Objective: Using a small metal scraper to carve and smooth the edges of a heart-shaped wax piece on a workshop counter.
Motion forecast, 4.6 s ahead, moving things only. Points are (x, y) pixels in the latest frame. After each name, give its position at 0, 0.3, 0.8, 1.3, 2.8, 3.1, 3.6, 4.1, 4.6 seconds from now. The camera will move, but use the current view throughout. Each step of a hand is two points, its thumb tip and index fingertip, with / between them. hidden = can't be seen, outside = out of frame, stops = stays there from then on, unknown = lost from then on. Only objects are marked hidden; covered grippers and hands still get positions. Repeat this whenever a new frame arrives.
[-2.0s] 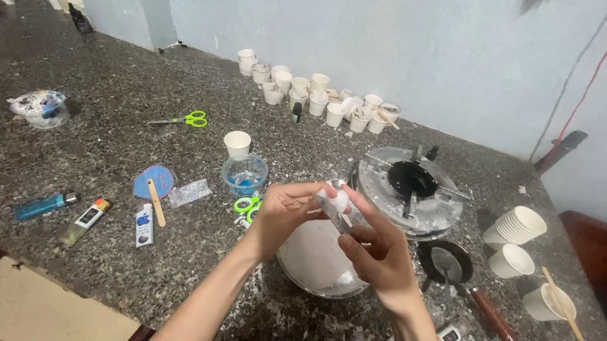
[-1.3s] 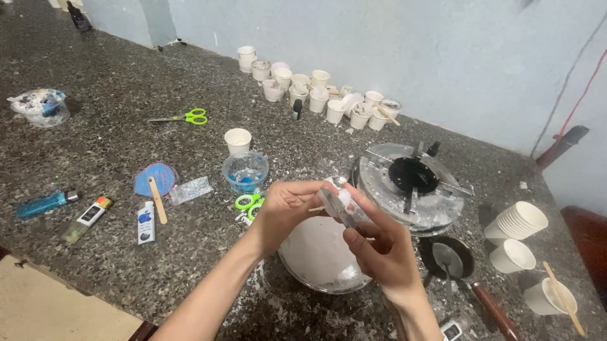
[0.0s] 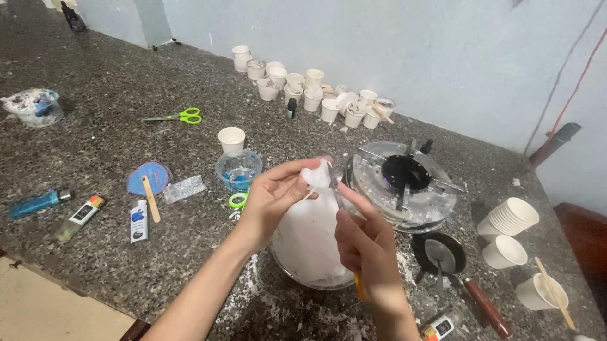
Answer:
white heart-shaped wax piece: (317, 175) (313, 170) (306, 169) (320, 181) (324, 188) (326, 189) (315, 178) (305, 167) (303, 167)
yellow-handled metal scraper knife: (344, 219) (344, 219) (329, 233) (332, 228) (337, 224) (340, 221) (338, 229) (346, 224) (345, 223)
left hand: (310, 181)/(319, 163) (308, 180)/(314, 168) (304, 188)/(298, 160) (324, 202)/(319, 166) (323, 206)/(324, 176) (324, 205)/(326, 177) (317, 192)/(315, 160) (300, 184)/(304, 149) (299, 187)/(304, 150)
right hand: (341, 214)/(338, 184) (342, 216)/(339, 178) (319, 232)/(328, 176) (324, 227)/(337, 171) (328, 227)/(336, 176) (331, 224)/(337, 179) (322, 228)/(331, 171) (330, 219)/(343, 170) (331, 220)/(341, 173)

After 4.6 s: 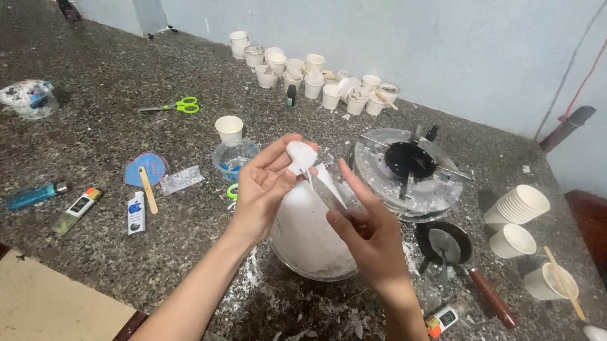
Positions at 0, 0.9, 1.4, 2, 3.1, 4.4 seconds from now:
white heart-shaped wax piece: (301, 156) (302, 160) (303, 160) (321, 168) (346, 206) (330, 180)
yellow-handled metal scraper knife: (345, 214) (347, 211) (348, 210) (360, 218) (379, 208) (362, 216)
left hand: (296, 177)/(301, 138) (296, 179)/(301, 140) (296, 178)/(301, 140) (314, 175)/(323, 146) (332, 197)/(361, 182) (327, 196)/(329, 160)
right hand: (330, 211)/(341, 162) (332, 210)/(344, 164) (334, 209)/(345, 164) (358, 199)/(360, 167) (354, 197)/(355, 204) (342, 199)/(332, 187)

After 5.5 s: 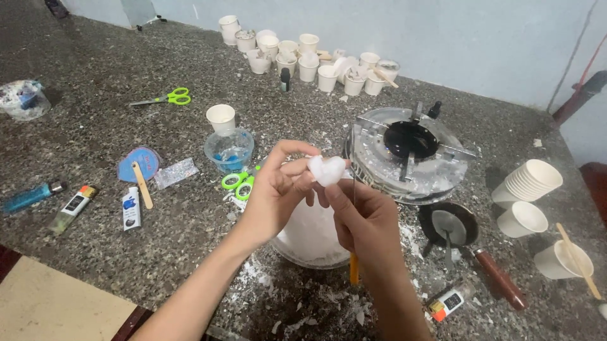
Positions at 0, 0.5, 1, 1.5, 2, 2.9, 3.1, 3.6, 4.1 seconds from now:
white heart-shaped wax piece: (327, 170) (323, 170) (324, 170) (325, 169) (329, 170) (310, 165) (312, 162) (319, 172) (333, 176)
yellow-handled metal scraper knife: (355, 203) (355, 201) (356, 201) (358, 200) (360, 200) (358, 204) (358, 204) (364, 204) (377, 198)
left hand: (315, 174)/(316, 156) (310, 177)/(323, 153) (313, 179)/(326, 156) (316, 179)/(319, 164) (317, 182)/(323, 160) (310, 182)/(322, 156) (322, 183)/(313, 148) (327, 190)/(305, 164) (336, 193)/(335, 153)
right hand: (328, 189)/(322, 206) (329, 188)/(322, 206) (333, 187)/(323, 199) (338, 184)/(325, 191) (345, 182)/(352, 216) (348, 181)/(329, 163) (341, 180)/(325, 174) (332, 187)/(335, 169) (353, 180)/(347, 190)

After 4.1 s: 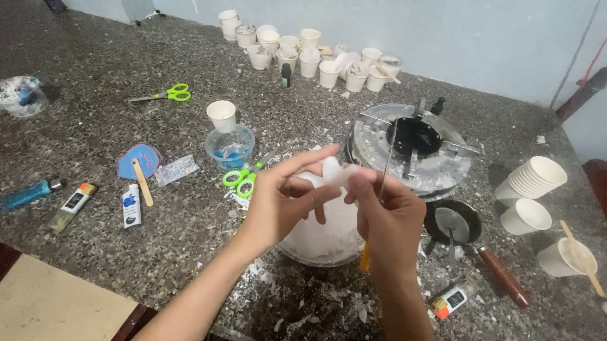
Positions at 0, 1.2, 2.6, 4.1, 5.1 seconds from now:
white heart-shaped wax piece: (336, 173) (308, 152) (321, 158) (322, 152) (327, 159)
yellow-handled metal scraper knife: (380, 196) (343, 186) (346, 192) (367, 205) (364, 215)
left hand: (338, 191)/(337, 149) (320, 175)/(299, 136) (317, 181)/(314, 142) (315, 162)/(318, 128) (320, 169)/(328, 137)
right hand: (355, 177)/(349, 188) (337, 188)/(339, 152) (332, 197)/(343, 151) (354, 189)/(344, 153) (356, 191)/(342, 165)

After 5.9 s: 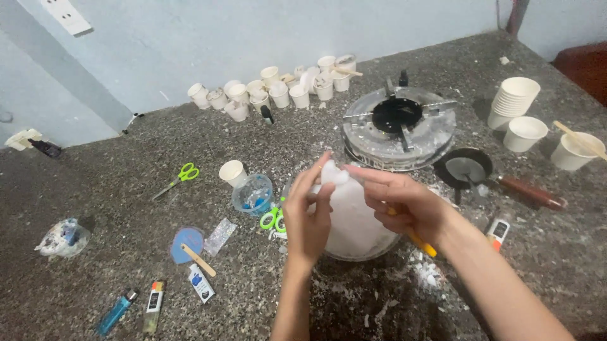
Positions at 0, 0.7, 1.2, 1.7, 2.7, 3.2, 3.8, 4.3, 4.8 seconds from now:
white heart-shaped wax piece: (334, 174) (333, 176) (258, 163) (278, 161) (201, 43) (315, 52) (321, 30) (335, 32) (308, 19)
yellow-handled metal scraper knife: (385, 204) (382, 204) (404, 167) (387, 187) (395, 144) (414, 95) (375, 84) (390, 85) (358, 87)
left hand: (331, 182)/(325, 154) (330, 182)/(328, 158) (256, 174)/(243, 155) (277, 170)/(262, 155) (193, 60)/(163, 19) (317, 67)/(298, 33) (329, 44)/(298, 9) (334, 50)/(318, 8) (296, 31)/outside
right hand: (368, 186)/(346, 169) (366, 192)/(343, 173) (402, 142)/(387, 120) (377, 162)/(363, 137) (366, 128)/(331, 111) (396, 65)/(355, 61) (368, 69)/(339, 32) (381, 69)/(355, 32) (356, 88)/(338, 31)

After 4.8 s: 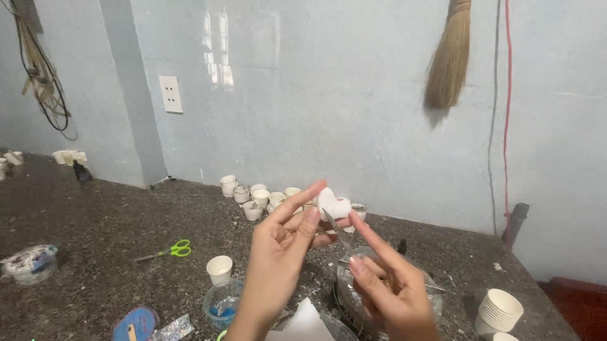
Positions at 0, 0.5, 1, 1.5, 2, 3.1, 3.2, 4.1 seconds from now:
white heart-shaped wax piece: (333, 205) (340, 213) (338, 212) (337, 219) (346, 227) (341, 233) (340, 233) (328, 235)
yellow-handled metal scraper knife: (356, 260) (375, 270) (362, 269) (364, 271) (377, 265) (368, 268) (367, 267) (360, 264)
left hand: (322, 212)/(325, 180) (342, 230)/(338, 197) (326, 222)/(333, 207) (331, 237)/(337, 184) (352, 242)/(346, 189) (346, 244)/(334, 184) (347, 246)/(342, 196) (333, 248)/(335, 227)
right hand: (353, 262)/(354, 212) (369, 264)/(360, 211) (349, 269)/(361, 217) (350, 272)/(364, 224) (369, 268)/(376, 213) (367, 275)/(361, 223) (367, 275)/(360, 223) (360, 266)/(346, 229)

